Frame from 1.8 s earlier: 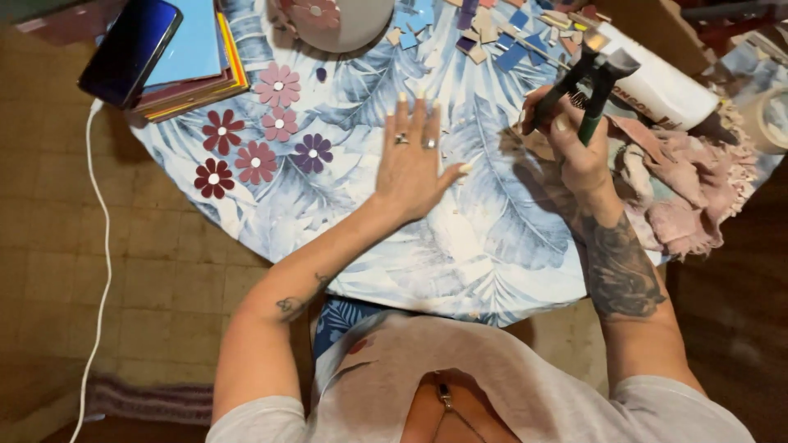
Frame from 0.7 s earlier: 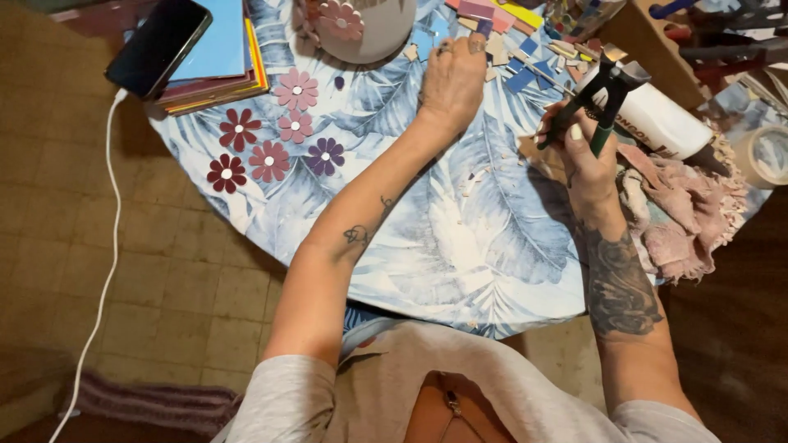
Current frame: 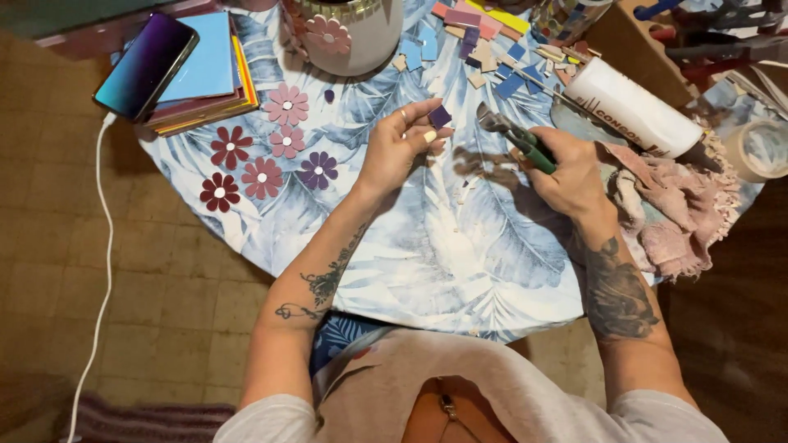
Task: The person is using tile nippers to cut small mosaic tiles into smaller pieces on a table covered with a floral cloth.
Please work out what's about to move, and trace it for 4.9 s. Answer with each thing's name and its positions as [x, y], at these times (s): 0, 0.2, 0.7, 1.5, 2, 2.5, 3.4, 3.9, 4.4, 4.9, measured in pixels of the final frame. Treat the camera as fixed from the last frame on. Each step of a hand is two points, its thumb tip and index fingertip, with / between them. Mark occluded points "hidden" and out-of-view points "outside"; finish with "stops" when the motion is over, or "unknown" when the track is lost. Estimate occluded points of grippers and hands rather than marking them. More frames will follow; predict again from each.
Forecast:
green-handled tile nippers: [517, 137] [511, 139] [509, 140] [493, 153] [494, 153] [508, 140] [493, 152] stops
small dark purple tile: [440, 117] [441, 118] [441, 123] [449, 134] [452, 136] [439, 126] [453, 135] stops
left hand: [432, 134]/[437, 101] [431, 136]/[438, 102] [433, 141]/[440, 109] [444, 131]/[448, 117] [447, 135]/[450, 122] [436, 132]/[440, 113] [450, 135]/[450, 121] stops
right hand: [520, 160]/[523, 136] [524, 159]/[521, 136] [527, 162]/[522, 137] [511, 177]/[513, 143] [514, 178]/[513, 143] [532, 167]/[532, 129] [518, 181]/[516, 142] [512, 167]/[517, 149] stops

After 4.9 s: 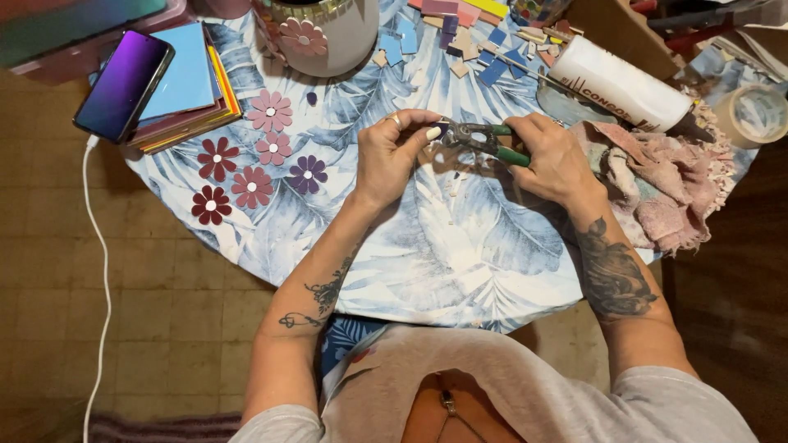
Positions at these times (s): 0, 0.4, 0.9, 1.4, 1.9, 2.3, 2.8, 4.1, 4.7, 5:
left hand: [434, 129]/[438, 115] [435, 132]/[439, 120] [434, 132]/[440, 115] [432, 133]/[441, 118] [433, 135]/[435, 121] [435, 134]/[434, 121] [433, 129]/[436, 117] [443, 136]/[449, 124] stops
right hand: [503, 156]/[504, 126] [504, 150]/[504, 133] [499, 151]/[502, 128] [499, 153]/[501, 131] [503, 154]/[502, 136] [501, 156]/[501, 140] [499, 152]/[503, 130] [500, 153]/[510, 142] [501, 168]/[502, 133] [499, 160]/[504, 138]

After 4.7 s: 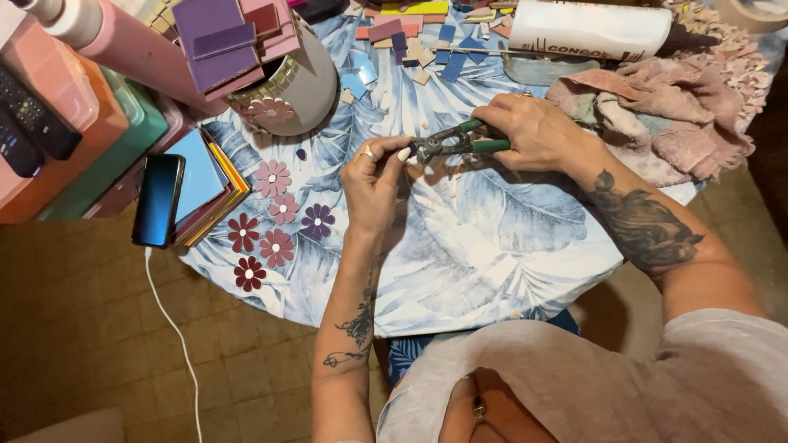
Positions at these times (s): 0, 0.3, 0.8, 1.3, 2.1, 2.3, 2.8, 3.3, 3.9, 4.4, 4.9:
small dark purple tile: [412, 149] [413, 151] [408, 155] [404, 149] [398, 144] [397, 143] [398, 146] [396, 144] [398, 143] [400, 142] [407, 149]
left hand: [403, 150]/[407, 139] [404, 151]/[409, 141] [400, 155]/[407, 146] [389, 144]/[396, 132] [397, 150]/[390, 137] [394, 150]/[390, 136] [396, 150]/[391, 137] [392, 152]/[389, 136] [394, 150]/[392, 136] [394, 148]/[392, 135] [400, 155]/[399, 143]
right hand: [489, 153]/[478, 120] [483, 147]/[482, 124] [485, 153]/[479, 123] [484, 145]/[477, 124] [482, 143]/[469, 124] [480, 143]/[467, 122] [487, 134]/[483, 127] [481, 141]/[469, 119] [473, 139]/[467, 117] [477, 142]/[469, 116] [485, 142]/[479, 125]

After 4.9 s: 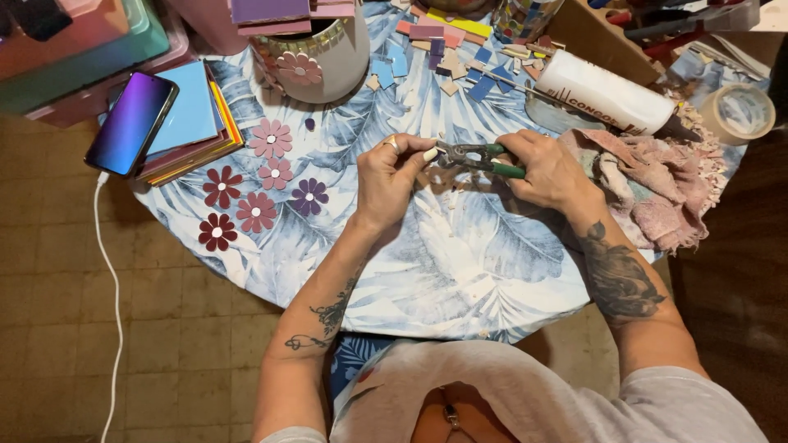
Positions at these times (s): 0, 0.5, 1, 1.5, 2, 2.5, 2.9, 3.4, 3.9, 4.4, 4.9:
left hand: [428, 154]/[433, 142] [426, 152]/[434, 140] [423, 155]/[432, 144] [424, 154]/[433, 146] [430, 153]/[427, 156] [428, 149]/[427, 163] stops

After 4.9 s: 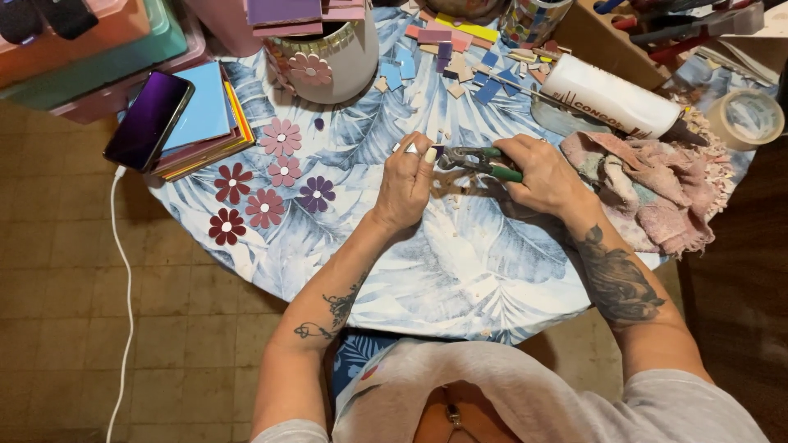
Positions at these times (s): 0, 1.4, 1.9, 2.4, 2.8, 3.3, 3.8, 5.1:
right hand: [496, 170]/[493, 149] [499, 168]/[498, 149] [498, 169]/[499, 157] [497, 168]/[496, 147] [497, 170]/[496, 145] [499, 171]/[498, 155] [501, 170]/[512, 164] [500, 177]/[494, 150]

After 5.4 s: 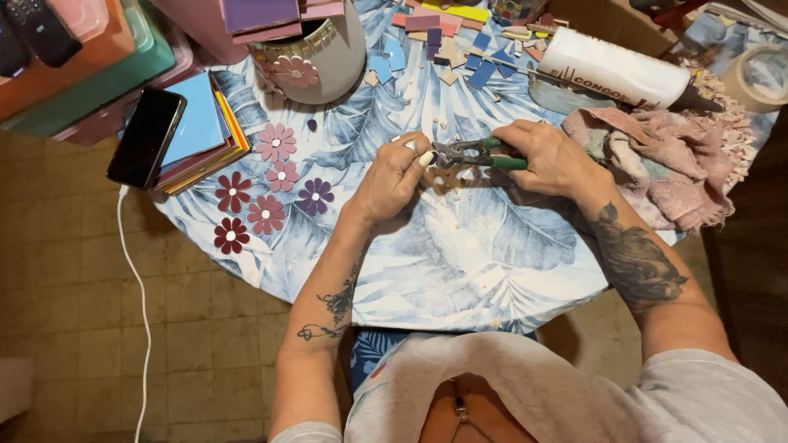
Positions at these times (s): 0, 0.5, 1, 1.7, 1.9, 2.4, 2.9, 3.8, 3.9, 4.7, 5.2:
green-handled tile nippers: [479, 153] [479, 151] [495, 125] [500, 120] [502, 120] [511, 122] [511, 125] [505, 128] [506, 128] [505, 125] [547, 85]
small dark purple tile: [433, 156] [432, 154] [427, 140] [419, 121] [414, 131] [295, 144] [302, 148] [302, 133] stops
left hand: [428, 151]/[428, 166] [426, 149]/[428, 164] [425, 135]/[419, 115] [415, 138]/[417, 104] [424, 139]/[417, 116] [291, 150]/[281, 113] [298, 161]/[282, 148] [304, 146]/[291, 132] [305, 146]/[290, 133] [316, 141]/[290, 119] [424, 71]/[433, 51]
right hand: [502, 166]/[492, 139] [499, 155]/[497, 143] [503, 143]/[496, 120] [512, 143]/[506, 111] [509, 137]/[505, 109] [516, 140]/[508, 108] [523, 144]/[512, 108] [525, 150]/[508, 114] [523, 149]/[508, 114] [515, 141]/[508, 111] [530, 109]/[522, 95]

